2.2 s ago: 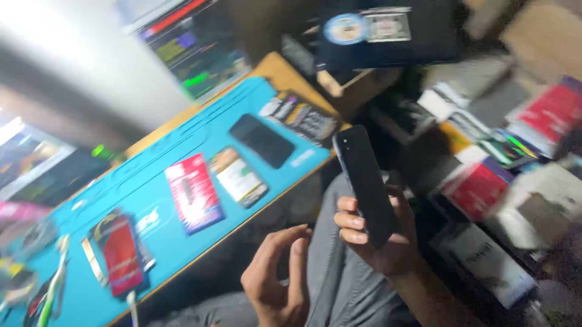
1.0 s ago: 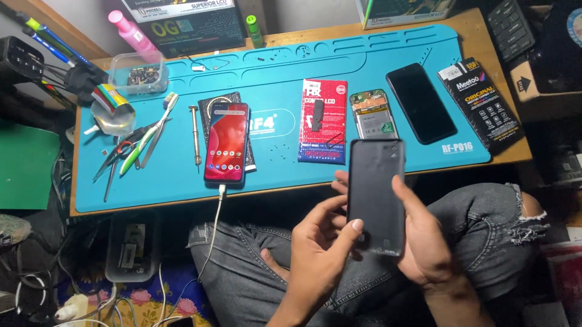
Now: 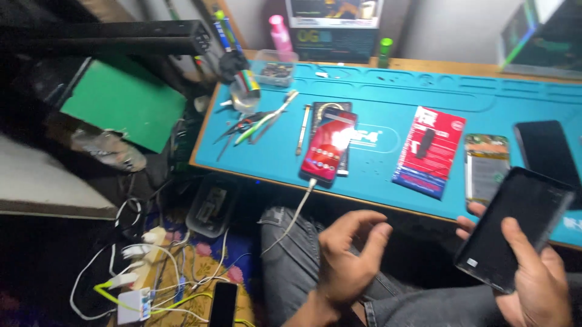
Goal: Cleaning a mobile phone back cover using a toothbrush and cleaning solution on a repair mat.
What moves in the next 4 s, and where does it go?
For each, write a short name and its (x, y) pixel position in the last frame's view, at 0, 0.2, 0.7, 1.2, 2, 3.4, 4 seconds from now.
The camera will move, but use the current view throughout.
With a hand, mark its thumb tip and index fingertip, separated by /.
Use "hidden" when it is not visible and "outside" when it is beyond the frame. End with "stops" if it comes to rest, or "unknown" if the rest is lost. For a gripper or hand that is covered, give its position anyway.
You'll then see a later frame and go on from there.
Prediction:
black phone back cover: (514, 229) (506, 221) (482, 208) (482, 218) outside (577, 225) outside
green and white toothbrush: (267, 118) (267, 118) (277, 108) (405, 177) (439, 227) (445, 250) (461, 267)
left hand: (386, 227)/(384, 220) (286, 157)/(286, 152) (263, 114)/(266, 112) (383, 189)/(399, 173) (432, 247)/(444, 238) (438, 264)/(447, 259) (451, 286)/(460, 280)
right hand: (506, 218)/(495, 200) (514, 211)/(488, 194) (537, 199)/(463, 178) (523, 203)/(456, 197) outside/(543, 194) outside/(555, 180) outside/(568, 182)

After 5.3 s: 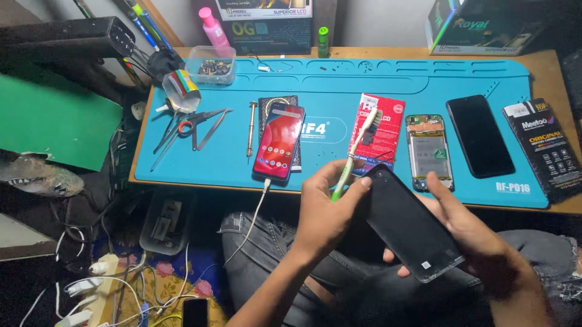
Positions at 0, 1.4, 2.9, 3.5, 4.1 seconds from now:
black phone back cover: (407, 223) (504, 177) (420, 133) (455, 142) (517, 141)
green and white toothbrush: (353, 156) (373, 206) (217, 160) stops
pink solution bottle: (216, 35) (216, 35) (211, 33) (413, 139) (503, 147)
pink bottle cap: (206, 14) (206, 14) (201, 13) (404, 116) (504, 131)
left hand: (368, 179)/(363, 166) (357, 235)/(373, 205) (214, 33)/(203, 8) (421, 141)/(401, 115) (487, 119)/(453, 107)
right hand: (426, 176)/(374, 202) outside/(523, 136) (407, 146)/(412, 119) (417, 156)/(417, 126) (473, 152)/(478, 135)

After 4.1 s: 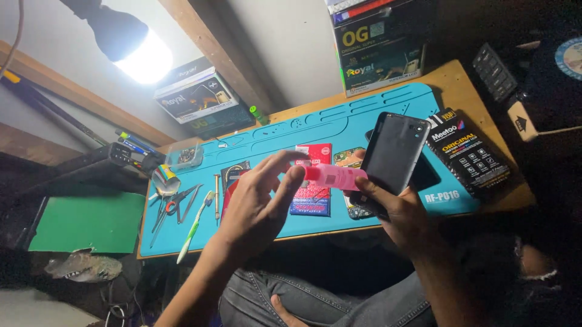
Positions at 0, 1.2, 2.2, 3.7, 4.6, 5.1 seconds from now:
black phone back cover: (391, 162) (391, 163) (417, 169) (417, 170) (420, 166) (413, 164)
pink solution bottle: (340, 178) (333, 168) (348, 201) (348, 197) (275, 142) (274, 131)
pink bottle cap: (310, 173) (276, 164) stops
left hand: (304, 165)/(310, 154) (333, 187)/(309, 156) (340, 214)/(342, 189) (331, 208)/(345, 184) (285, 148)/(275, 134) (277, 143)/(259, 124)
right hand: (358, 179)/(362, 164) (353, 182)/(361, 158) (469, 180)/(394, 145) (460, 173)/(395, 146) (462, 170)/(399, 144) (448, 165)/(392, 145)

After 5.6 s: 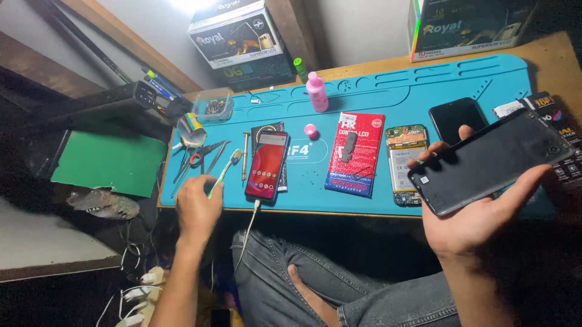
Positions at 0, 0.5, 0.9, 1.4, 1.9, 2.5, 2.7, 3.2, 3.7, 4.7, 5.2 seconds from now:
black phone back cover: (487, 162) (494, 164) (521, 169) (541, 176) (512, 180) (463, 209) (461, 196) (384, 180) (375, 185) (398, 199) (418, 190)
green and white toothbrush: (218, 182) (343, 207) (402, 205) (406, 214) (391, 212) (373, 232) (362, 246) (333, 242) (329, 243) (274, 134) (312, 73)
left hand: (218, 184)/(215, 181) (336, 212)/(347, 208) (396, 213)/(406, 204) (396, 224)/(408, 217) (387, 225)/(394, 216) (369, 248)/(377, 233) (357, 258)/(367, 247) (329, 256)/(341, 239) (327, 255)/(338, 243) (299, 150)/(295, 146) (333, 93)/(321, 77)
right hand: (544, 172)/(462, 132) (550, 171)/(469, 134) (579, 179)/(492, 131) outside/(497, 146) (539, 195)/(481, 151) (476, 225)/(453, 170) (492, 206)/(456, 160) (430, 166)/(369, 162) (432, 180)/(357, 166) (436, 159)/(376, 174) (467, 158)/(396, 162)

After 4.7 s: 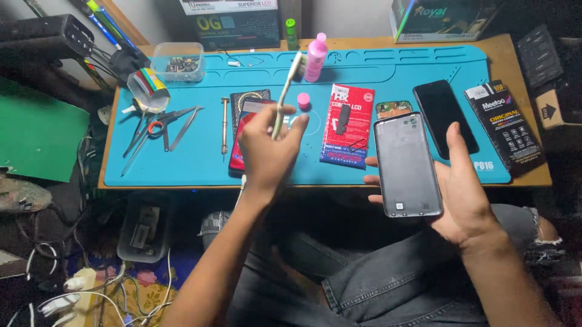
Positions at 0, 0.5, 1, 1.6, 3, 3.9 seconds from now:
black phone back cover: (407, 165) (423, 156) (438, 150) (443, 156) (454, 155) (415, 147)
green and white toothbrush: (284, 95) (316, 36) (368, 132) (392, 148) (309, 56) (347, 152)
pink solution bottle: (316, 59) (321, 53) (382, 137) (387, 137) (326, 79) (324, 81)
left hand: (305, 117)/(297, 113) (330, 61)/(319, 42) (367, 141)/(386, 122) (374, 151)/(408, 135) (334, 85)/(325, 66) (345, 168)/(363, 146)
right hand: (458, 123)/(378, 143) (475, 124)/(396, 132) (490, 118)/(419, 140) (497, 127)/(423, 139) (511, 129)/(425, 126) (465, 109)/(390, 143)

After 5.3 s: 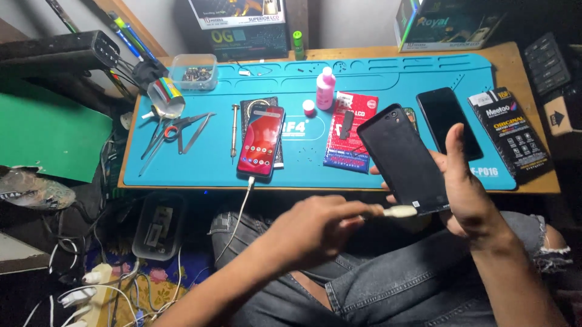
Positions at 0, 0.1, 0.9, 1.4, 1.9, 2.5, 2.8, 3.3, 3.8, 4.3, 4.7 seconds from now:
black phone back cover: (405, 159) (405, 157) (424, 142) (435, 154) (399, 193) (419, 142) (441, 146) (482, 130) (472, 141) (466, 145) (467, 145)
green and white toothbrush: (364, 215) (337, 175) (365, 205) (360, 205) (324, 164) (343, 153) (294, 84) (332, 79) (364, 153) (372, 158) (376, 159)
pink solution bottle: (326, 89) (326, 89) (326, 89) (326, 89) (326, 89) (326, 89) (326, 89) (347, 104) (370, 158) (372, 158) (366, 156)
left hand: (359, 226)/(378, 213) (333, 189)/(350, 171) (355, 221)/(372, 203) (350, 223)/(369, 199) (325, 179)/(336, 159) (370, 165)/(359, 172) (326, 101)/(306, 90) (354, 108)/(344, 95) (365, 167)/(374, 141) stops
right hand: (460, 128)/(381, 153) (462, 127)/(388, 152) (488, 135)/(400, 124) (499, 141)/(406, 145) (449, 149)/(364, 176) (435, 156)/(431, 148) (449, 148)/(454, 148) (555, 132)/(484, 99) (527, 155)/(479, 112) (523, 157)/(477, 115) (521, 155)/(470, 111)

